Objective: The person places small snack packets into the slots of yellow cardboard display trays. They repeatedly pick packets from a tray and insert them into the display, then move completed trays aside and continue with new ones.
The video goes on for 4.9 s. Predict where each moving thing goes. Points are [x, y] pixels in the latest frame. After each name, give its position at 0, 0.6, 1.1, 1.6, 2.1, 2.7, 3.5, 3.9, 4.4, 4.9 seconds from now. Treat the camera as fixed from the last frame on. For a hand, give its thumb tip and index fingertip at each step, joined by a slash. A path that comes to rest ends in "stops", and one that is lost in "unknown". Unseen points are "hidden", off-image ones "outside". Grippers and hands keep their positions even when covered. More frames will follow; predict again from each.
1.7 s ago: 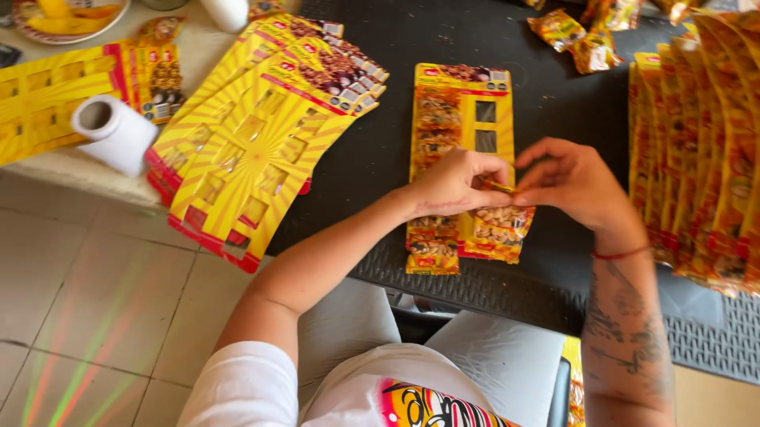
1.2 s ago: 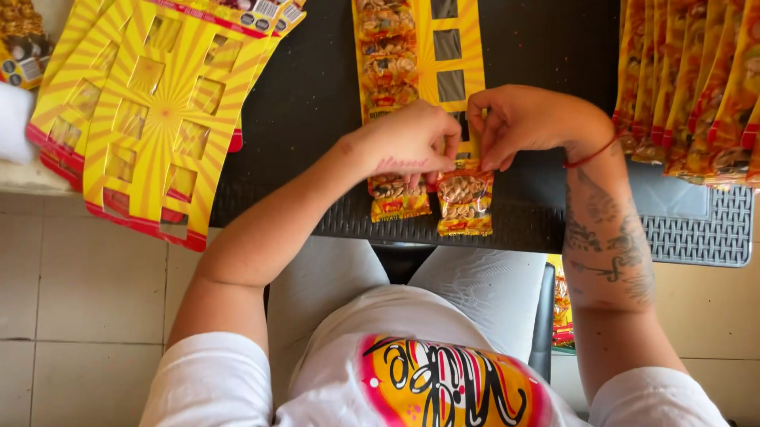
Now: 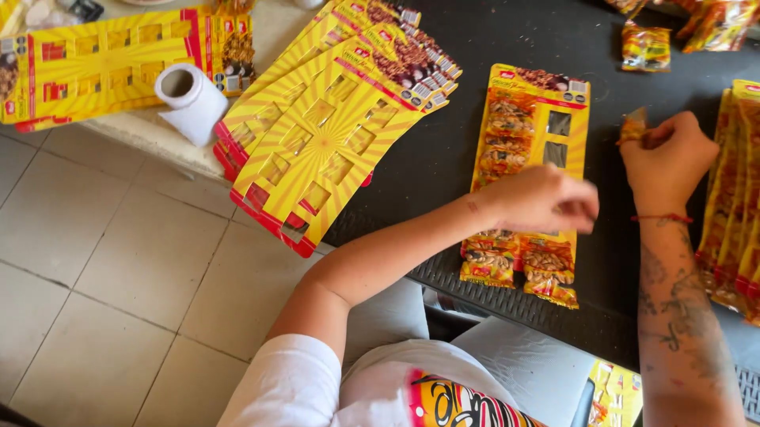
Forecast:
small orange snack packet: [635, 127] [599, 156] [612, 152] [565, 234] [555, 242] stops
small orange snack packet: [645, 47] [645, 47] [645, 47] [645, 47] [645, 47] [625, 90] [593, 157] [574, 195] [558, 185] [558, 194]
left hand: [587, 226]/[591, 220] [598, 163]/[588, 148] [584, 181]/[586, 150] [563, 203]/[560, 193] [569, 235]/[570, 230] [552, 249]/[570, 231] [581, 162]/[590, 132] [581, 161]/[572, 162] [562, 162]/[569, 163] [582, 238]/[580, 200]
right hand: [635, 135]/[654, 140] [590, 172]/[611, 148] [629, 146]/[638, 148] [563, 215]/[568, 203] [596, 113]/[634, 94] [616, 86]/[622, 83] [630, 139]/[643, 134] [589, 169]/[614, 153] [584, 152]/[593, 139] [655, 41]/outside

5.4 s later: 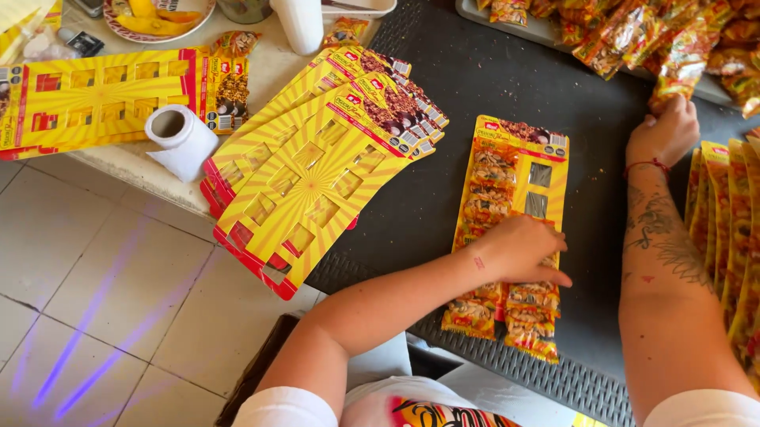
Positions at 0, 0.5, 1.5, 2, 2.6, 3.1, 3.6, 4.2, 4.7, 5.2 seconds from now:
small orange snack packet: [674, 83] [612, 178] [557, 235] [549, 224] stops
small orange snack packet: hidden hidden hidden hidden [676, 88] [645, 102] [520, 152] [559, 164] [548, 182] [541, 177]
left hand: [569, 284]/[562, 251] [576, 205]/[574, 161] [560, 203]/[566, 200] [537, 192]/[532, 193] [565, 265]/[571, 210] [564, 261]/[568, 209] [551, 159]/[551, 164] [554, 200]/[553, 188] [510, 142]/[502, 157] [516, 146]/[493, 118]
right hand: [653, 122]/[667, 112] [603, 186]/[649, 181] [574, 214]/[598, 195] [563, 200]/[598, 189] [620, 110]/[644, 98] [631, 125]/[636, 117] [538, 183]/[557, 156] [581, 147]/[588, 150] [562, 158]/[581, 152] [556, 125]/[576, 120]

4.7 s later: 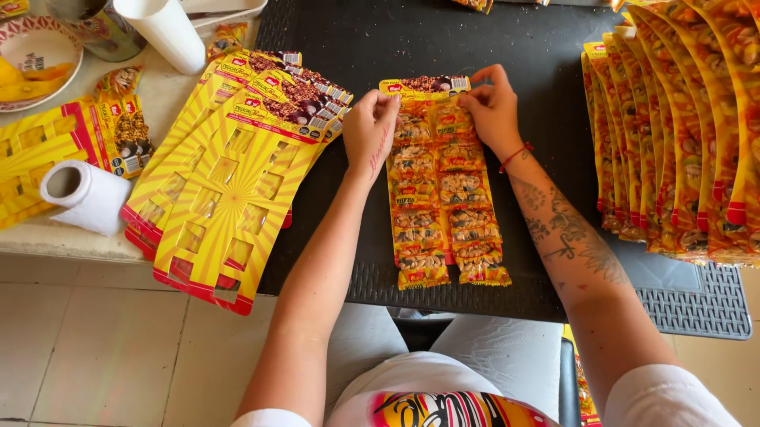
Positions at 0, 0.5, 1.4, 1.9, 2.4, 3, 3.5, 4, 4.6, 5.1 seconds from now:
yellow cardboard display card: [439, 172] [435, 170] [645, 138] outside hidden hidden hidden hidden hidden hidden
yellow cardboard display card: [235, 196] [235, 196] [235, 196] [235, 196] [235, 196] [248, 185] outside [326, 122] [422, 177] [433, 196]
small orange snack packet: [482, 268] [482, 268] [653, 349] outside hidden hidden hidden hidden hidden hidden
small orange snack packet: [474, 227] [474, 227] [664, 286] hidden hidden hidden hidden hidden hidden hidden
small orange snack packet: [464, 190] [464, 190] [691, 211] hidden hidden hidden hidden hidden hidden hidden
small orange snack packet: [460, 157] [460, 157] [726, 138] hidden hidden hidden hidden hidden hidden hidden
small orange snack packet: [454, 121] [442, 118] [745, 57] hidden hidden hidden hidden hidden hidden hidden
left hand: [398, 93]/[398, 109] [407, 96]/[382, 76] outside unknown
right hand: [461, 95]/[474, 84] [443, 66]/[462, 55] [680, 277]/outside outside [529, 206]/[540, 199] [314, 164]/[310, 124] [307, 169]/[308, 116] [459, 170]/[438, 145] [436, 7]/outside outside

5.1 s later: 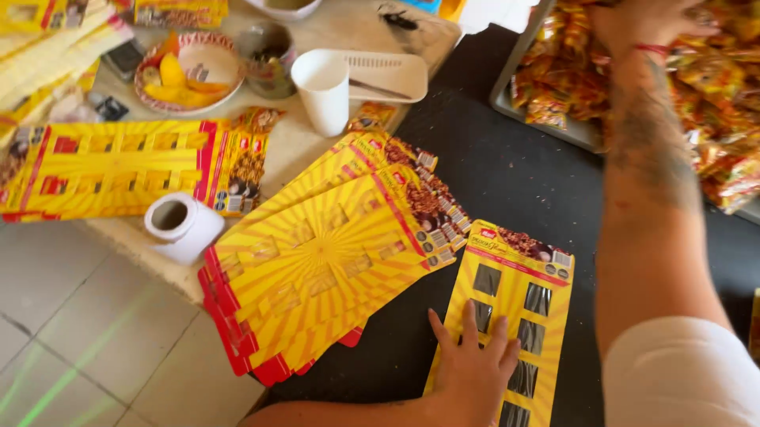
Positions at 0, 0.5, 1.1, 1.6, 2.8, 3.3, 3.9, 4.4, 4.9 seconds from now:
bunch of orange snack packets: [647, 47] [672, 158] [725, 392] outside stops
small orange snack packet: hidden hidden hidden [750, 368] outside outside outside stops
small orange snack packet: hidden hidden hidden hidden hidden hidden [644, 299] outside outside
left hand: [496, 421]/[519, 342] [474, 398]/[508, 352] outside/[531, 369] outside/[555, 377] outside outside outside outside outside

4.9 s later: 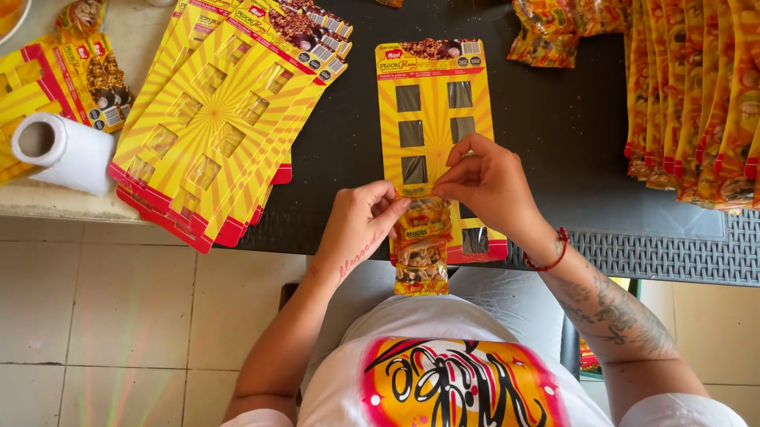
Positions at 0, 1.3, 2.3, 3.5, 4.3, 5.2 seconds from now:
small orange snack packet: [419, 219] [422, 188] stops
small orange snack packet: hidden [467, 72] [416, 154] stops
small orange snack packet: hidden outside outside [420, 111] [415, 119] [415, 119]
small orange snack packet: hidden hidden hidden outside [452, 2] [410, 32]
left hand: [408, 204]/[403, 213] [472, 77]/[456, 61] [445, 144]/[419, 138] [438, 86]/[434, 71] [425, 57]/[422, 68] [419, 62]/[390, 30]
right hand: [436, 195]/[445, 167] [453, 109]/[474, 69] [544, 18]/[537, 8] [504, 12]/outside outside [447, 39]/[479, 18]

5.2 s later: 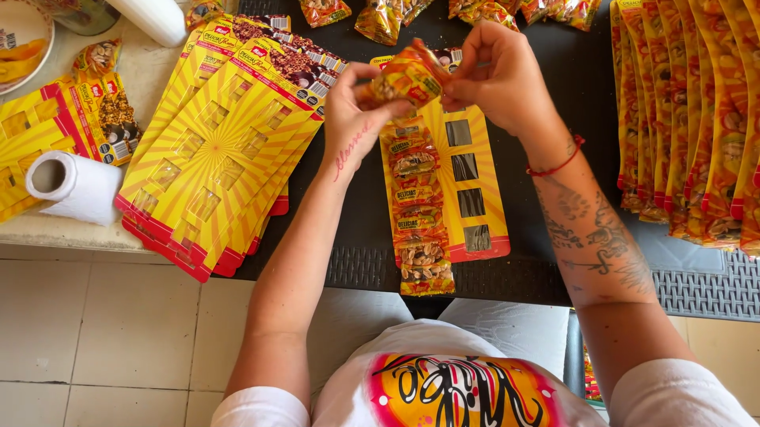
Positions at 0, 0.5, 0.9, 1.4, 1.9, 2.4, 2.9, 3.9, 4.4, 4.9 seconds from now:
small orange snack packet: [405, 81] [406, 148] [400, 117] [408, 118] stops
small orange snack packet: hidden hidden [482, 20] [425, 74] [463, 132] [464, 158] [492, 223] [480, 249] [469, 262] [469, 262]
small orange snack packet: hidden hidden hidden hidden hidden hidden hidden hidden outside [491, 107]
left hand: [415, 107]/[386, 77] [397, 127]/[405, 114] [373, 89]/[371, 75] [414, 100]/[427, 84] [472, 165]/[457, 118] [462, 165]/[462, 141] [492, 194]/[498, 172] [456, 209]/[463, 205] [353, 20]/outside [465, 106]/[465, 113]
right hand: [441, 86]/[470, 68] [419, 124]/[416, 123] [408, 89]/[420, 90] [448, 97]/[443, 107] [481, 130]/[494, 124] [486, 162]/[501, 132] [491, 212]/[469, 177] [478, 255]/[479, 239] [455, 230]/[461, 226] [512, 116]/[527, 116]

